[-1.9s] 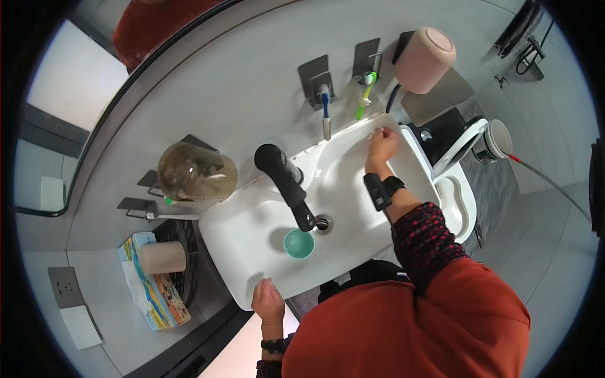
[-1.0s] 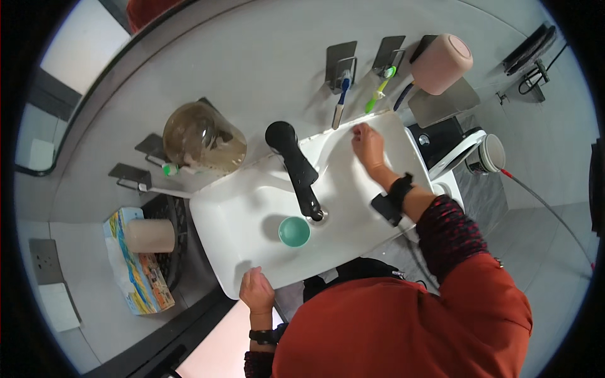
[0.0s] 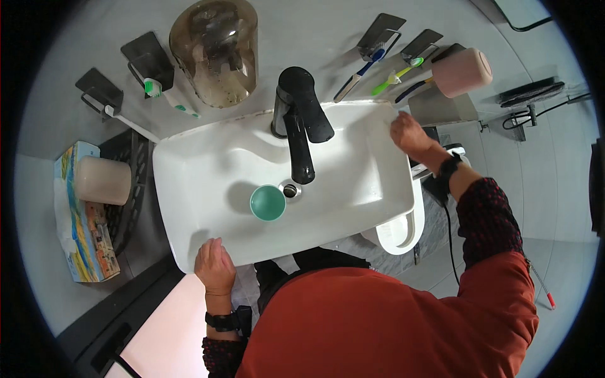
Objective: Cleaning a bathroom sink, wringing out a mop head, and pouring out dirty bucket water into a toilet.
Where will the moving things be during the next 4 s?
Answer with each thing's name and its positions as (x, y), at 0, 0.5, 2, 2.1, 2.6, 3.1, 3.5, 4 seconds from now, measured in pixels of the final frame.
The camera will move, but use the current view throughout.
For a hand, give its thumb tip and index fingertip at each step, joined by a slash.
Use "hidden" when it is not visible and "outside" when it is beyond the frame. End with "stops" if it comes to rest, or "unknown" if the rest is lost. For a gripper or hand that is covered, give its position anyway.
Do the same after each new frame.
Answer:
crumpled white tissue: (390, 121) hidden hidden hidden (376, 197) hidden hidden hidden
left hand: (220, 249)/(218, 239) (220, 250)/(218, 241) (223, 249)/(222, 239) (223, 249)/(222, 239) (223, 247)/(222, 238) (230, 248)/(226, 239) (237, 249)/(231, 251) (236, 247)/(231, 250)
right hand: (397, 137)/(397, 134) (404, 198)/(401, 195) (401, 207)/(399, 206) (386, 218)/(386, 215) (388, 196)/(388, 196) (302, 230)/(304, 229) (395, 208)/(397, 204) (406, 195)/(405, 194)

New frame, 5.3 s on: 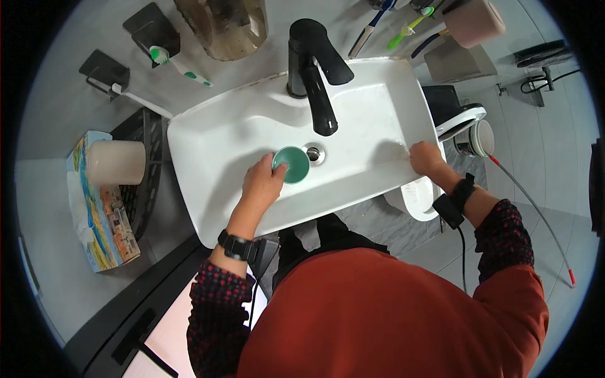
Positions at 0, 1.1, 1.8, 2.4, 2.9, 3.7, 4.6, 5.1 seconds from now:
mint green plastic cup: (291, 164) (250, 137) stops
left hand: (282, 165)/(278, 161) (242, 137)/(245, 136) (206, 225)/(192, 209) (220, 226)/(211, 211) (196, 219)/(213, 215) (208, 221)/(201, 203) (202, 216)/(191, 201) (248, 162)/(244, 145)
right hand: (416, 159)/(416, 159) (304, 192)/(303, 189) (356, 178)/(357, 179) (373, 183)/(379, 185) (228, 226)/(236, 223) (230, 203)/(233, 201) (282, 203)/(278, 197) (356, 157)/(346, 153)

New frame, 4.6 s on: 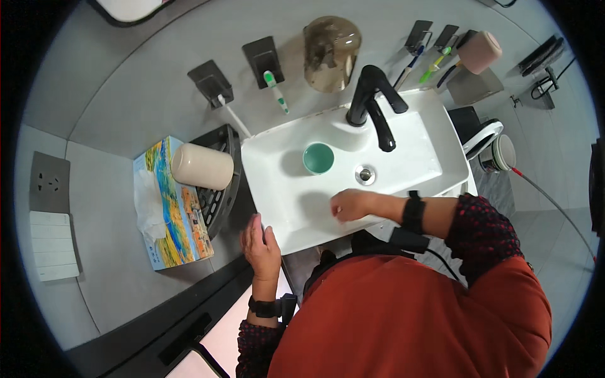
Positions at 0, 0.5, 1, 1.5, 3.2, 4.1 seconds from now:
mint green plastic cup: (318, 158) (318, 158) (318, 158) (318, 158) (336, 184) (321, 167)
crumpled white tissue: hidden (397, 178) (371, 185) hidden (283, 208) hidden
left hand: (268, 229)/(258, 215) (315, 180)/(311, 166) (377, 187)/(371, 170) (309, 207)/(311, 197) (279, 195)/(273, 183) (255, 208)/(249, 196)
right hand: (339, 218)/(335, 213) (400, 175)/(391, 172) (375, 185)/(368, 187) (339, 187)/(342, 158) (339, 204)/(348, 177) (322, 187)/(335, 161)

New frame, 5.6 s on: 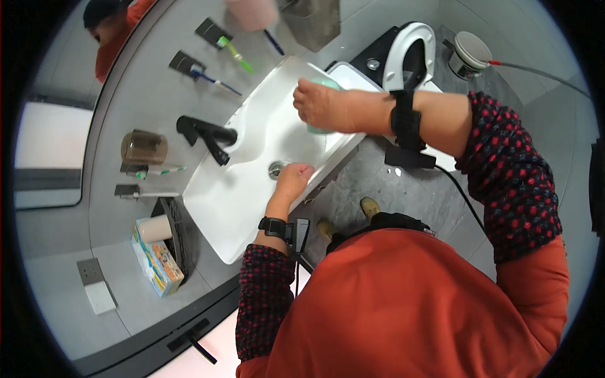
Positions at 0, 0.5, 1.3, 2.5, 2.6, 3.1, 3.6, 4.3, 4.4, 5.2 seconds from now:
mint green plastic cup: (321, 102) (375, 65) (260, 172) (248, 162) (248, 163) (248, 162) (247, 160) (275, 120) (278, 107) (303, 125)
black faucet lever: (210, 130) (210, 130) (210, 130) (196, 129) (195, 129) (196, 129) (197, 128) (191, 130) stops
left hand: (312, 170)/(310, 171) (272, 183)/(273, 184) (217, 142)/(201, 128) (195, 124)/(189, 118) (195, 124)/(189, 118) (197, 123)/(191, 118) (207, 133)/(200, 125) (209, 166)/(194, 153) (208, 175)/(193, 161) (209, 172)/(193, 159)
right hand: (323, 114)/(312, 108) (376, 92)/(377, 65) (265, 193)/(267, 163) (249, 185)/(254, 157) (250, 184)/(255, 157) (250, 185)/(254, 157) (254, 181)/(254, 154) (273, 135)/(290, 122) (272, 117)/(291, 112) (297, 122)/(300, 133)

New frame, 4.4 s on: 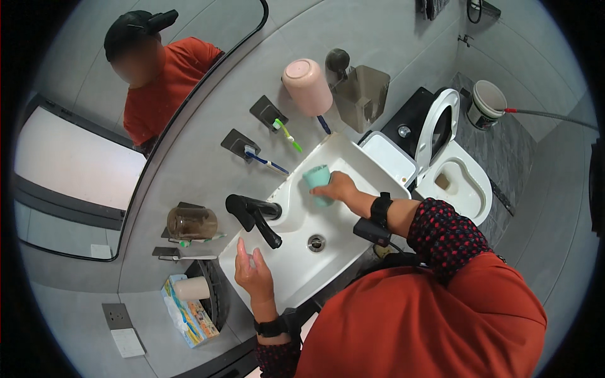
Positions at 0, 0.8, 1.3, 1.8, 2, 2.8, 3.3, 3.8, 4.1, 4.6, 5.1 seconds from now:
mint green plastic cup: (319, 182) (342, 210) (330, 239) (327, 251) (346, 234) (384, 195) (324, 231) (316, 250) (329, 227) (315, 235) (242, 311)
crumpled white tissue: hidden (250, 260) (242, 250) hidden hidden hidden hidden hidden hidden hidden hidden
left hand: (255, 252)/(241, 239) (255, 248)/(240, 235) (248, 243)/(235, 229) (244, 225)/(236, 212) (238, 229)/(228, 216) (231, 238)/(222, 227) (227, 229)/(221, 220) (261, 228)/(246, 216) (265, 239)/(248, 226) (270, 281)/(262, 275) (273, 292)/(277, 297)
right hand: (314, 193)/(330, 187) (341, 206)/(341, 212) (330, 222)/(319, 236) (308, 257)/(317, 246) (322, 254)/(326, 232) (364, 236)/(356, 215) (321, 261)/(315, 235) (323, 261)/(329, 238) (354, 229)/(341, 201) (346, 228)/(331, 197) (279, 291)/(262, 265)

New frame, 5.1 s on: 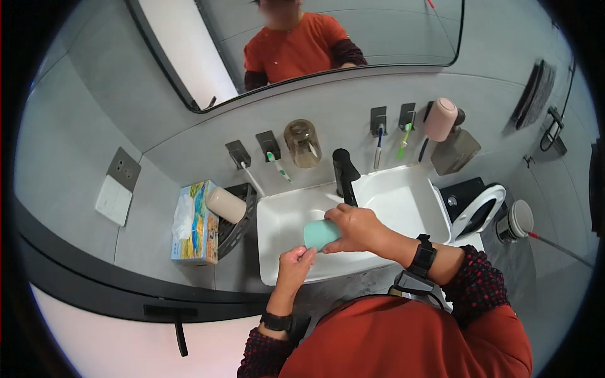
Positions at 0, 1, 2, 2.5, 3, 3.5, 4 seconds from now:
mint green plastic cup: (320, 235) (235, 154) (270, 152) stops
crumpled white tissue: hidden (254, 196) (277, 199) (363, 245) (400, 251) (459, 266) hidden
left hand: (316, 249)/(313, 257) (237, 177)/(248, 183) (262, 182)/(275, 182) (353, 226)/(368, 229) (390, 225)/(398, 232) (434, 221)/(431, 200) (391, 275)/(396, 250)
right hand: (329, 249)/(330, 218) (389, 251)/(393, 234) (407, 259)/(411, 244) (374, 252)/(372, 236) (403, 258)/(403, 247) (460, 267)/(459, 265) (439, 222)/(438, 222)

